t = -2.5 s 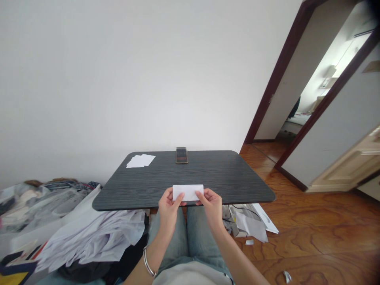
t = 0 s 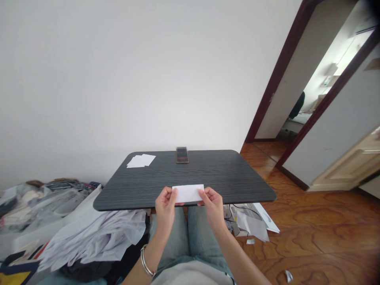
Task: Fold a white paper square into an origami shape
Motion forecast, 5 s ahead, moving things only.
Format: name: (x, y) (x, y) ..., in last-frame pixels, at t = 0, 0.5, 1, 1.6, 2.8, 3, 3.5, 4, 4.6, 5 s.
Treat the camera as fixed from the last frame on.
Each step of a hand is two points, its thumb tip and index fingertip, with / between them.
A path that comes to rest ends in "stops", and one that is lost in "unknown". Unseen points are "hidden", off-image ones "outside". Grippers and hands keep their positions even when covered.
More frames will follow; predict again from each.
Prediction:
left hand: (177, 189)/(177, 196) (179, 190)/(178, 194) (188, 193)/(184, 192) (187, 192)/(184, 191) (185, 193)/(182, 193) (185, 192)/(183, 192) (182, 191)/(178, 199) (180, 191)/(177, 197) (182, 189)/(180, 198) (183, 188)/(180, 197)
right hand: (200, 190)/(202, 197) (199, 191)/(202, 199) (199, 191)/(201, 200) (196, 193)/(194, 201) (197, 195)/(197, 203) (197, 195)/(197, 203) (197, 195)/(197, 203) (195, 195)/(197, 204) (191, 198)/(192, 206) (191, 197)/(192, 206)

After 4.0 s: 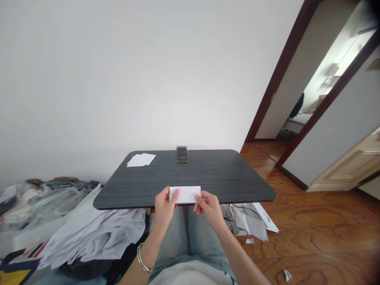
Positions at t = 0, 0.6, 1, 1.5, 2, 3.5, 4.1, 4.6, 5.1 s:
white paper square: (185, 195) (191, 192) (191, 191) (191, 191) (192, 192) (189, 190) (189, 190) (187, 190) (190, 189)
left hand: (180, 190)/(178, 196) (183, 189)/(180, 198) (183, 188)/(181, 197) (183, 187)/(181, 195) (185, 188)/(182, 196) (188, 190)/(187, 190) (187, 189)/(186, 191) (185, 189)/(184, 191) (192, 193)/(190, 196)

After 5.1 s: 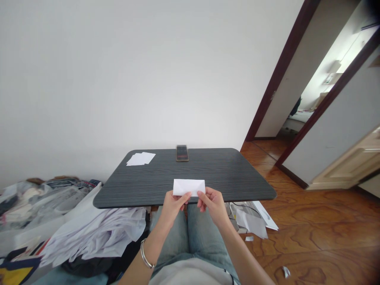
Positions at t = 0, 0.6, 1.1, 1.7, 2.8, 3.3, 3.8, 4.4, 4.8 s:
left hand: (192, 192)/(189, 195) (182, 190)/(176, 199) (183, 189)/(180, 186) (182, 188)/(180, 191) (179, 193)/(176, 196) (184, 203)/(190, 196) (185, 205)/(190, 196) (180, 209)/(187, 199) (180, 208)/(187, 199)
right hand: (197, 191)/(199, 199) (199, 190)/(202, 199) (199, 188)/(200, 198) (199, 187)/(199, 195) (198, 192)/(200, 194) (197, 194)/(192, 193) (196, 205)/(191, 195) (193, 208)/(189, 199) (192, 209)/(190, 199)

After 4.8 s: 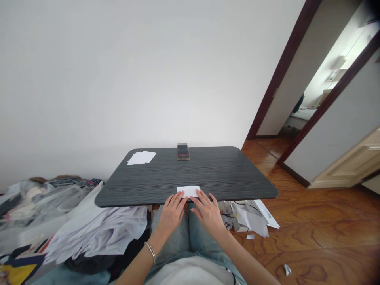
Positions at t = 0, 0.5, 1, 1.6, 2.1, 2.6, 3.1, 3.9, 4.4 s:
left hand: (181, 207)/(189, 198) (178, 207)/(186, 198) (173, 206)/(179, 196) (176, 205)/(181, 202) (182, 197)/(185, 196) (191, 193)/(189, 197) (185, 188)/(183, 196) stops
right hand: (193, 208)/(191, 198) (201, 206)/(198, 198) (205, 205)/(202, 197) (210, 195)/(204, 210) (200, 194)/(202, 203) (194, 196)/(198, 204) (194, 196)/(198, 204) (201, 188)/(197, 200) (192, 197)/(193, 208)

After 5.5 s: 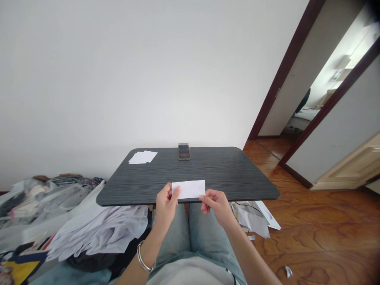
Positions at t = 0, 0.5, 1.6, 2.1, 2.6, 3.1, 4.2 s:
left hand: (179, 187)/(178, 196) (177, 184)/(176, 192) (183, 193)/(176, 203) (176, 189)/(177, 187) (181, 190)/(179, 187) (183, 191)/(179, 186) (191, 193)/(183, 178)
right hand: (199, 196)/(203, 203) (200, 193)/(198, 199) (195, 193)/(197, 204) (201, 191)/(201, 199) (204, 191)/(208, 199) (203, 189)/(202, 197) (195, 194)/(198, 203)

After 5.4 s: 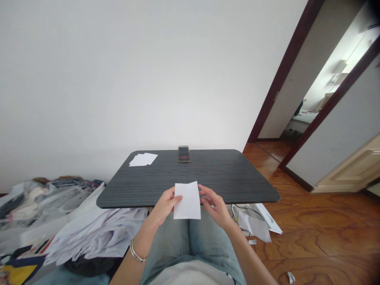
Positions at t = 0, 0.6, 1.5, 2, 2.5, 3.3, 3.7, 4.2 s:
white paper square: (187, 200) (194, 199) (192, 193) (192, 195) (192, 196) stops
left hand: (185, 197)/(187, 188) (178, 197)/(178, 180) (185, 201)/(180, 206) (186, 197)/(177, 199) (191, 197)/(187, 197) (190, 195)/(185, 196) (190, 195)/(185, 196) (187, 193)/(183, 190)
right hand: (204, 201)/(199, 187) (205, 203)/(199, 202) (201, 199)/(201, 204) (200, 196)/(204, 204) (200, 196)/(206, 189) (203, 195)/(203, 201) stops

